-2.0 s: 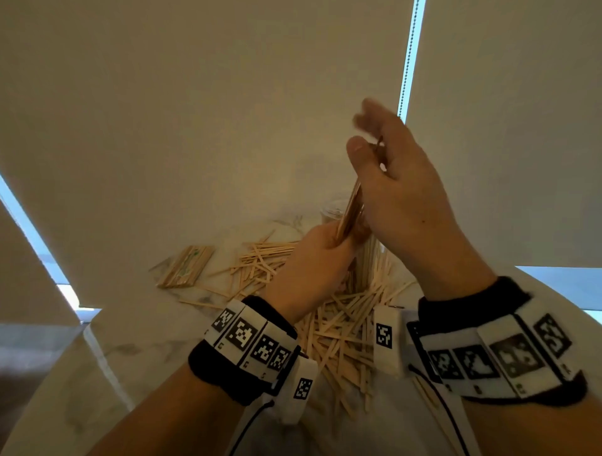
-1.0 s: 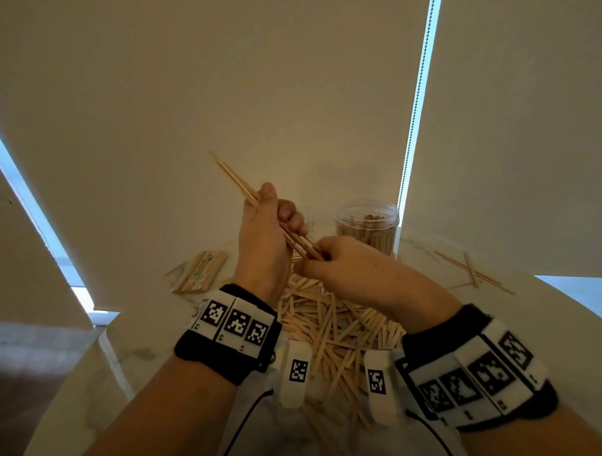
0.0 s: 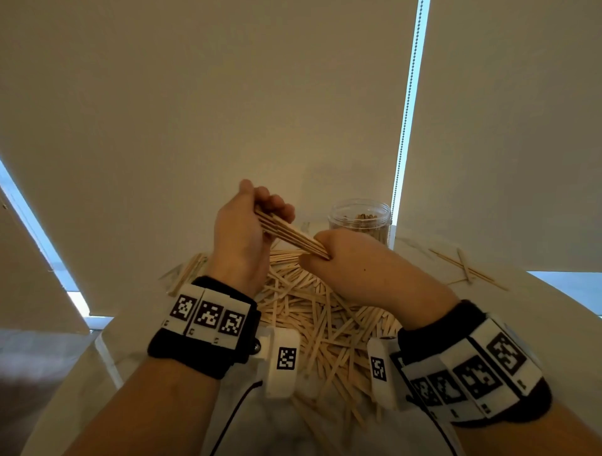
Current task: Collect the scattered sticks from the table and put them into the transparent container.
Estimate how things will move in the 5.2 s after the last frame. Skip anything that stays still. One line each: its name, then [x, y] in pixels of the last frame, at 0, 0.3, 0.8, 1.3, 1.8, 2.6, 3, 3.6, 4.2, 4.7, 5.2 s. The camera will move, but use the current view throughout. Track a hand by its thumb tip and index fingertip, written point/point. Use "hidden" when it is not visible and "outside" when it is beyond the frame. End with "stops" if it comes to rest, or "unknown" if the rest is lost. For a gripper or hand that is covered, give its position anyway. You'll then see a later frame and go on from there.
bundle of wooden sticks: [290, 233] [321, 256] [303, 233] [362, 211] [360, 226] hidden hidden hidden hidden hidden hidden
bundle of wooden sticks: hidden hidden hidden hidden hidden hidden [359, 348] [360, 340] [356, 367] [353, 389] [331, 377]
left hand: [245, 180]/[273, 195] [340, 218]/[320, 248] [275, 197]/[297, 222] [349, 217]/[319, 210] [375, 239]/[335, 199] [367, 263]/[322, 230] [369, 356]/[343, 298] [360, 380]/[336, 322] [335, 397]/[326, 342] [330, 401]/[302, 357] [309, 380]/[282, 373]
right hand: [297, 253]/[310, 266] [304, 270]/[312, 254] [308, 203]/[326, 242] [362, 192]/[379, 198] [345, 204]/[370, 202] [409, 191]/[408, 212] [455, 274]/[459, 261] [375, 262]/[397, 261] [397, 322]/[410, 318] [394, 418]/[419, 387] [393, 378]/[402, 379]

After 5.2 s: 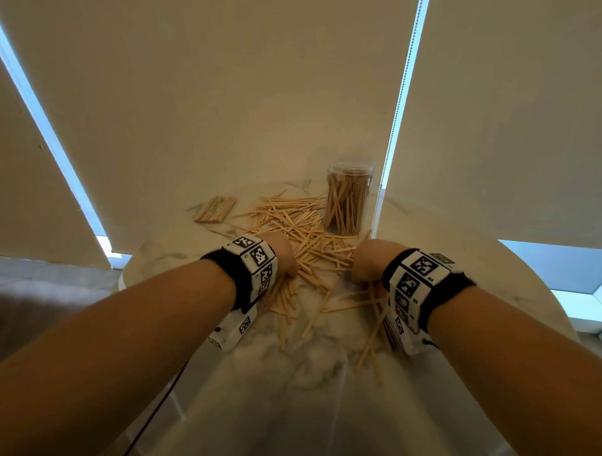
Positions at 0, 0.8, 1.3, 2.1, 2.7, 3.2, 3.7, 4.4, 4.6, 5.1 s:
bundle of wooden sticks: [315, 270] [301, 252] [315, 257] [284, 214] [283, 193] [301, 189] [300, 196] [301, 186] [310, 175] [285, 179]
left hand: [300, 274]/[282, 269] [281, 262]/[286, 268] [321, 208]/[330, 243] [293, 198]/[297, 216] [287, 180]/[294, 188] [307, 178]/[324, 190] [304, 202]/[317, 194] [305, 173]/[319, 185] [315, 169]/[325, 181] [287, 159]/[305, 178]
right hand: [357, 273]/[364, 277] [365, 261]/[368, 264] [315, 241]/[310, 249] [284, 217]/[299, 226] [338, 185]/[332, 181] [307, 191]/[308, 200] [280, 187]/[269, 190] [314, 170]/[308, 170] [335, 165]/[324, 149] [319, 185]/[316, 192]

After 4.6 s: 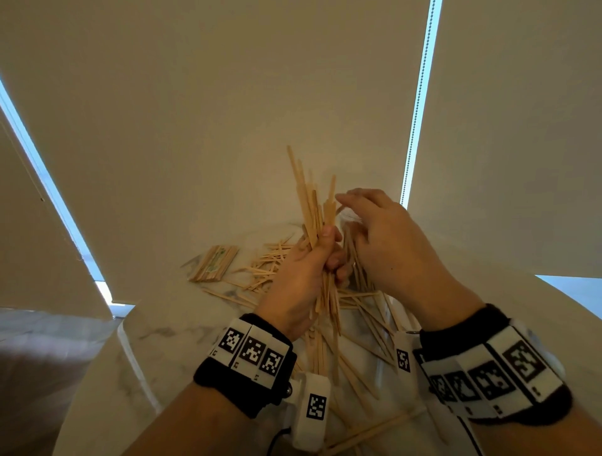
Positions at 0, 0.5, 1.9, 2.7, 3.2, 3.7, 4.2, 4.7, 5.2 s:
bundle of wooden sticks: [321, 235] [290, 240] [296, 243] [359, 254] [351, 249] [282, 247] [296, 241] [337, 244] [352, 245]
left hand: [327, 226]/[340, 240] [292, 214]/[315, 235] [281, 216]/[318, 245] [380, 256]/[367, 281] [370, 244]/[359, 271] [265, 213]/[281, 224] [284, 201]/[291, 204] [317, 197]/[344, 223] [356, 208]/[339, 241]
right hand: [351, 218]/[337, 198] [334, 246]/[330, 256] [328, 242]/[326, 253] [353, 197]/[364, 137] [356, 198]/[342, 199] [297, 291]/[302, 268] [316, 260]/[327, 275] [345, 256]/[356, 267] [345, 246]/[357, 247]

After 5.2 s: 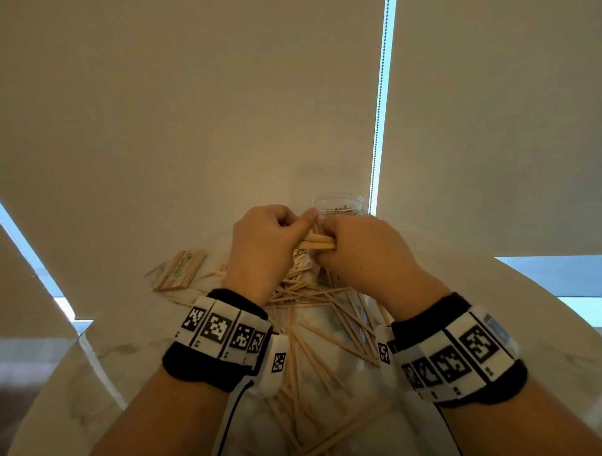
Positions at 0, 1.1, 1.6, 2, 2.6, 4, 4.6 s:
bundle of wooden sticks: [317, 243] [312, 240] [350, 191] [331, 213] [332, 222] hidden hidden
bundle of wooden sticks: hidden hidden hidden hidden hidden [306, 395] [298, 372]
left hand: [319, 204]/[304, 239] [305, 201]/[303, 250] [328, 217]/[302, 210] [352, 230]/[312, 191] [350, 235]/[311, 193] [293, 402]/[235, 396] [273, 365]/[267, 370]
right hand: [311, 244]/[323, 243] [317, 208]/[335, 245] [354, 161]/[379, 176] [324, 198]/[335, 195] [327, 199]/[338, 205] [445, 340]/[502, 359] [278, 375]/[315, 358]

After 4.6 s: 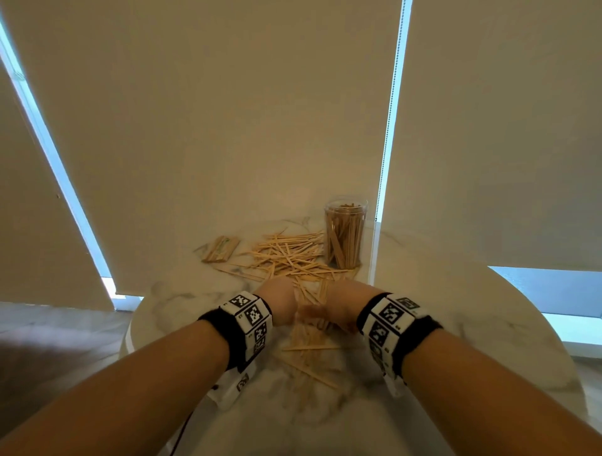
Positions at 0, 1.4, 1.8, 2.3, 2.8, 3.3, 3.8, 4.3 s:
bundle of wooden sticks: [310, 315] [314, 273] [274, 246] [267, 258] [308, 284] [339, 313] [336, 316] [329, 309]
left hand: [293, 310]/[289, 314] [328, 263]/[335, 278] [278, 229]/[287, 240] [283, 222]/[283, 248] [322, 286]/[313, 303] [349, 342]/[329, 336] [341, 334]/[324, 325] [327, 328]/[313, 329]
right hand: [297, 313]/[323, 311] [319, 288]/[320, 291] [305, 339]/[336, 327] [319, 271]/[323, 279] [374, 362]/[366, 353] [378, 348]/[403, 352] [387, 355]/[403, 355] [385, 341]/[397, 352]

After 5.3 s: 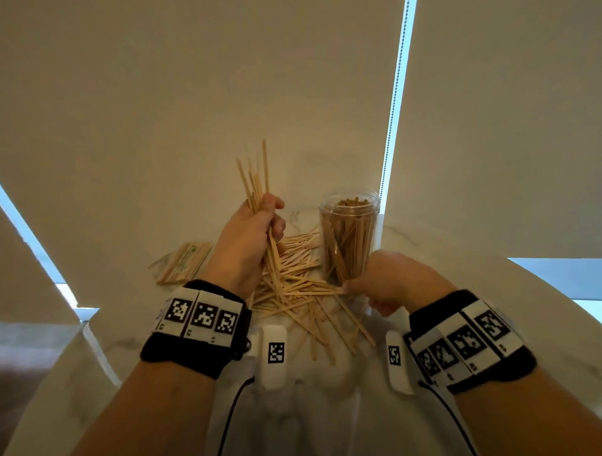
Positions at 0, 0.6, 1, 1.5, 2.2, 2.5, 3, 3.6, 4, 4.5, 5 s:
bundle of wooden sticks: [262, 212] [266, 223] [265, 227] [272, 232] [284, 232] [321, 236] [266, 212] [292, 189] [330, 242] [323, 234] [320, 218]
left hand: [269, 198]/[283, 207] [274, 204]/[281, 215] [268, 189]/[275, 216] [275, 202]/[283, 217] [283, 205]/[291, 216] [316, 204]/[342, 216] [264, 189]/[280, 196] [317, 203]/[298, 228] [345, 257]/[319, 268] [349, 270]/[337, 207] [266, 175]/[298, 204]
right hand: [339, 284]/[359, 293] [347, 317]/[361, 324] [335, 330]/[354, 340] [335, 331]/[360, 331] [361, 313]/[378, 332] [325, 240]/[327, 257] [286, 263]/[294, 269] [322, 206]/[327, 200] [329, 196]/[329, 231] [322, 223]/[336, 243] [367, 180]/[380, 224]

